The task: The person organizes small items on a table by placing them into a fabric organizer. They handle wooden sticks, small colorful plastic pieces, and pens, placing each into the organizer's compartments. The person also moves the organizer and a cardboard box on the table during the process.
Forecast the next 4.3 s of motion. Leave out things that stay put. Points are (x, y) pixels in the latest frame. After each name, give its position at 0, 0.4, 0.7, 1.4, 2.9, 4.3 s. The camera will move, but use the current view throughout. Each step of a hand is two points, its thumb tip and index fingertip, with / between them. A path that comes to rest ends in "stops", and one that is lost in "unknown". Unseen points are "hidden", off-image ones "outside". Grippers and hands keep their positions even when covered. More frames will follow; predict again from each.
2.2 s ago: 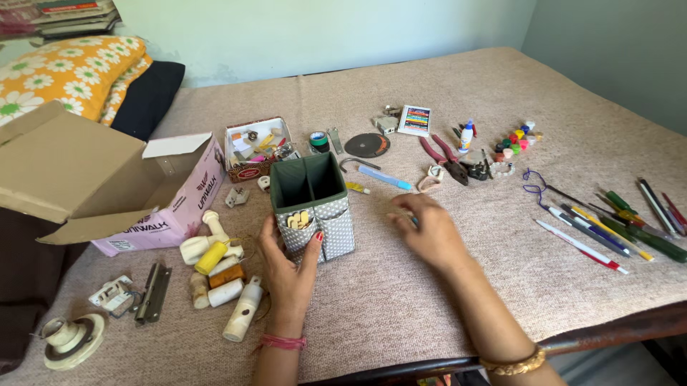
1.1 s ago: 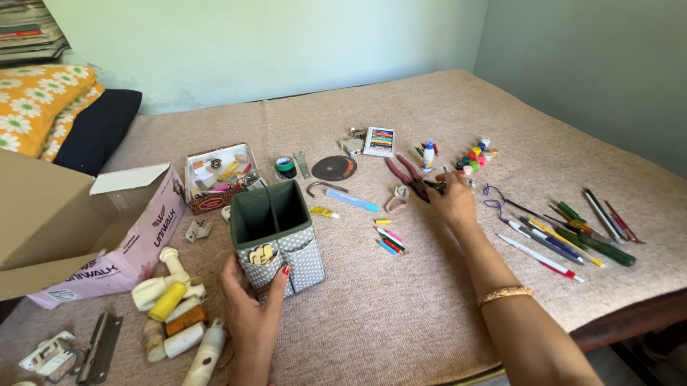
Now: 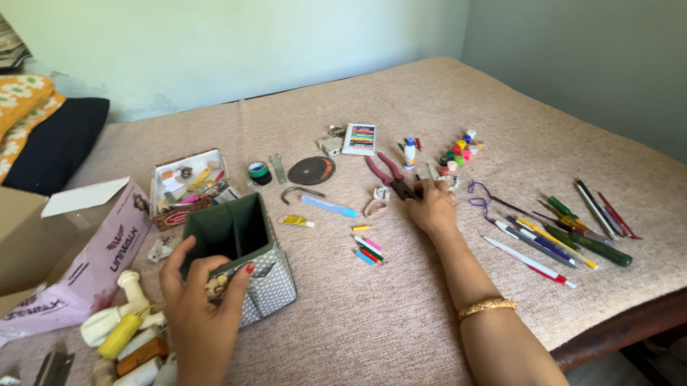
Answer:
grey dotted fabric organizer: (240, 259) (285, 230) (294, 227) (268, 236) stops
strip of small colorful paint pots: (459, 152) (459, 152) (457, 143) (459, 140) (254, 207) (237, 219)
left hand: (246, 271)/(226, 264) (291, 234)/(275, 230) (282, 233)/(266, 220) (213, 222)/(231, 216) (220, 224)/(235, 222) (230, 228)/(235, 222)
right hand: (408, 202)/(418, 185) (406, 201)/(418, 184) (441, 162)/(437, 152) (455, 145)/(458, 136) (260, 210)/(256, 182) (414, 132)/(416, 121)

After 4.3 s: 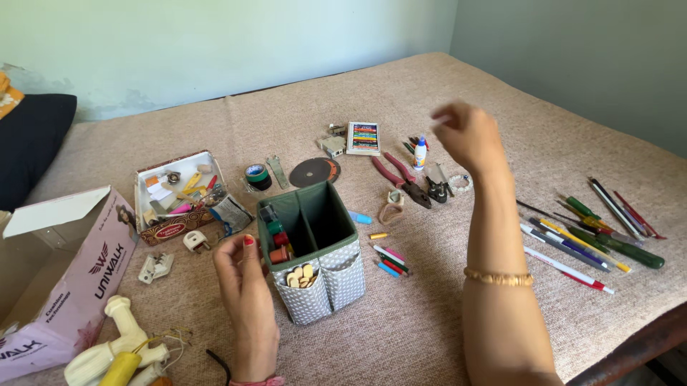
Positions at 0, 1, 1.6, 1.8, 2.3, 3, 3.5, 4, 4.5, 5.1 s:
clear bead bracelet: (459, 183) (456, 168) hidden hidden hidden hidden hidden hidden hidden hidden
small clear plastic packet: (434, 175) (434, 175) (434, 175) (434, 175) hidden hidden (444, 139) (378, 122) (341, 160) hidden
left hand: (246, 244)/(249, 236) (253, 243)/(259, 240) (252, 244)/(260, 237) (254, 245)/(264, 239) (256, 243)/(262, 238) (257, 243)/(265, 238) (258, 241)/(269, 238) (259, 244)/(269, 240) stops
right hand: (441, 130)/(442, 118) (458, 156)/(459, 149) (267, 249)/(262, 246) (274, 242)/(260, 235) (336, 168)/(328, 159) (419, 179)/(424, 171) (443, 148)/(439, 135) (371, 124)/(365, 118) (353, 169)/(337, 143) (311, 212)/(298, 202)

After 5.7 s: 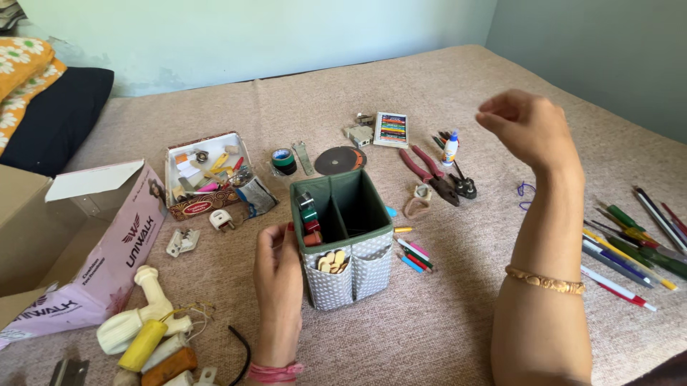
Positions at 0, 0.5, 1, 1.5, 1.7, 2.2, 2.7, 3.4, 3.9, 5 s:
grey dotted fabric organizer: (342, 240) (342, 240) (342, 240) (342, 240) (342, 240) (342, 240) (344, 244) (461, 123) (541, 137) hidden
black electrical plug: (465, 188) (466, 190) (454, 153) (381, 147) (322, 165) (272, 258) (273, 258) (280, 259) (288, 266) (294, 263)
left hand: (288, 231)/(298, 229) (289, 230)/(298, 228) (291, 230)/(301, 228) (287, 228)/(290, 225) (261, 225)/(269, 220) (237, 237)/(267, 236) (242, 237)/(265, 234) (254, 230)/(275, 232) (271, 238)/(287, 239) (274, 234)/(283, 237)
right hand: (480, 119)/(484, 112) (459, 192)/(454, 180) (445, 169)/(442, 156) (388, 158)/(377, 140) (334, 184)/(319, 158) (298, 232)/(287, 189) (355, 200)/(365, 194) (531, 97)/(526, 76) (584, 125)/(604, 117) (400, 133)/(403, 113)

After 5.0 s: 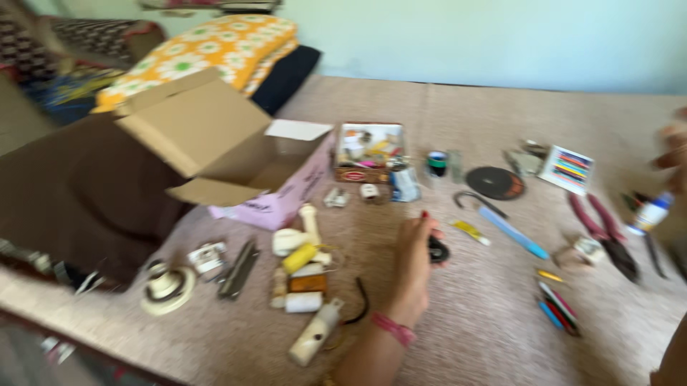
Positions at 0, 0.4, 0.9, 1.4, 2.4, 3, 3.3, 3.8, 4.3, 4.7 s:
black electrical plug: (437, 251) (415, 237) (438, 213) (271, 157) hidden hidden hidden hidden hidden hidden
white glue bottle with blue cap: (651, 213) (651, 213) (651, 213) (651, 213) (651, 213) (651, 213) (651, 213) (651, 213) (651, 213) (639, 196)
left hand: (427, 219)/(432, 225) (393, 206)/(405, 213) (391, 202)/(401, 207) (384, 200)/(395, 201) (401, 209)/(403, 211) (447, 239)/(443, 244) (499, 265)/(486, 264) (500, 271)/(490, 261) stops
right hand: (605, 169)/(614, 150) (424, 242)/(426, 223) (451, 204)/(450, 197) (277, 161)/(278, 147) (531, 172)/(527, 162) outside outside (669, 213)/(664, 215) (577, 222)/(598, 213) (586, 212)/(622, 198)

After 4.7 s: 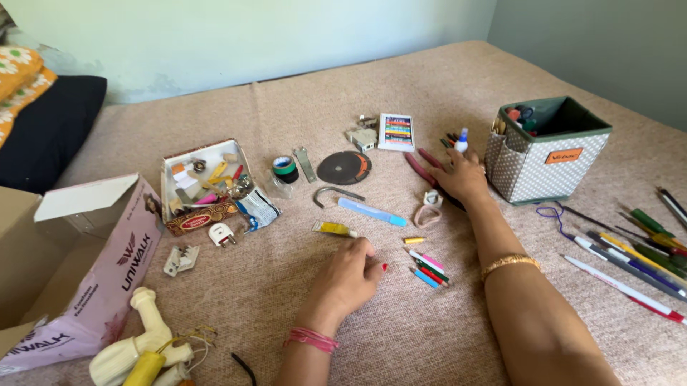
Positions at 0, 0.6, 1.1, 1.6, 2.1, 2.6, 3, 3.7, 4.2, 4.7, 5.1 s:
white glue bottle with blue cap: (460, 144) (599, 101) hidden hidden hidden hidden hidden hidden hidden hidden hidden
bunch of dark and orange crayons: (450, 140) (450, 140) (450, 140) (448, 141) (447, 142) (448, 135) (450, 129) (353, 247) (349, 255) (348, 256) (350, 264)
left hand: (380, 267)/(369, 256) (383, 270)/(371, 255) (382, 272)/(371, 256) (382, 270)/(371, 259) (370, 267)/(361, 257) (373, 267)/(361, 257) (373, 262)/(363, 255) (341, 226)/(355, 229) (337, 226)/(352, 227) (327, 229)/(346, 226) (331, 232)/(341, 229)
right hand: (431, 170)/(451, 148) (587, 112)/(627, 71) (584, 108)/(603, 86) (420, 154)/(434, 134) (442, 154)/(451, 142) (448, 148)/(456, 139) (448, 139)/(448, 129) (347, 269)/(346, 242) (340, 277)/(340, 255) (350, 282)/(346, 253) (369, 296)/(357, 275)

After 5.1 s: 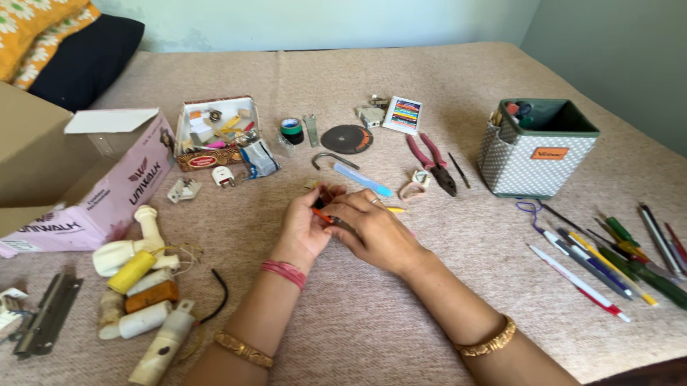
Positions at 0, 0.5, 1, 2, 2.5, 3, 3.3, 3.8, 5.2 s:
bunch of dark and orange crayons: (325, 213) (332, 219) (326, 214) (331, 217) (329, 217) (331, 217) (332, 218) (348, 223) (354, 227)
thin dark stick: (458, 169) (458, 169) (458, 169) (444, 158) (390, 192) (397, 198) (397, 198) hidden hidden
bunch of short colored pencils: (398, 236) (398, 236) (398, 236) (398, 236) (398, 236) (391, 228) (381, 219) (383, 206) (369, 218)
left hand: (317, 187)/(326, 186) (329, 195)/(330, 189) (323, 185)/(326, 185) (330, 196)/(332, 192) (325, 190)/(326, 191) (321, 188)/(333, 194) (324, 190)/(333, 193) (337, 190)/(355, 200) (349, 192)/(367, 202)
right hand: (332, 236)/(324, 216) (334, 236)/(329, 216) (342, 232)/(331, 209) (456, 174)/(458, 169) (408, 197)/(413, 187) (383, 244)/(386, 219) (381, 233)/(392, 221) (372, 213)/(376, 207) (370, 201)/(371, 183)

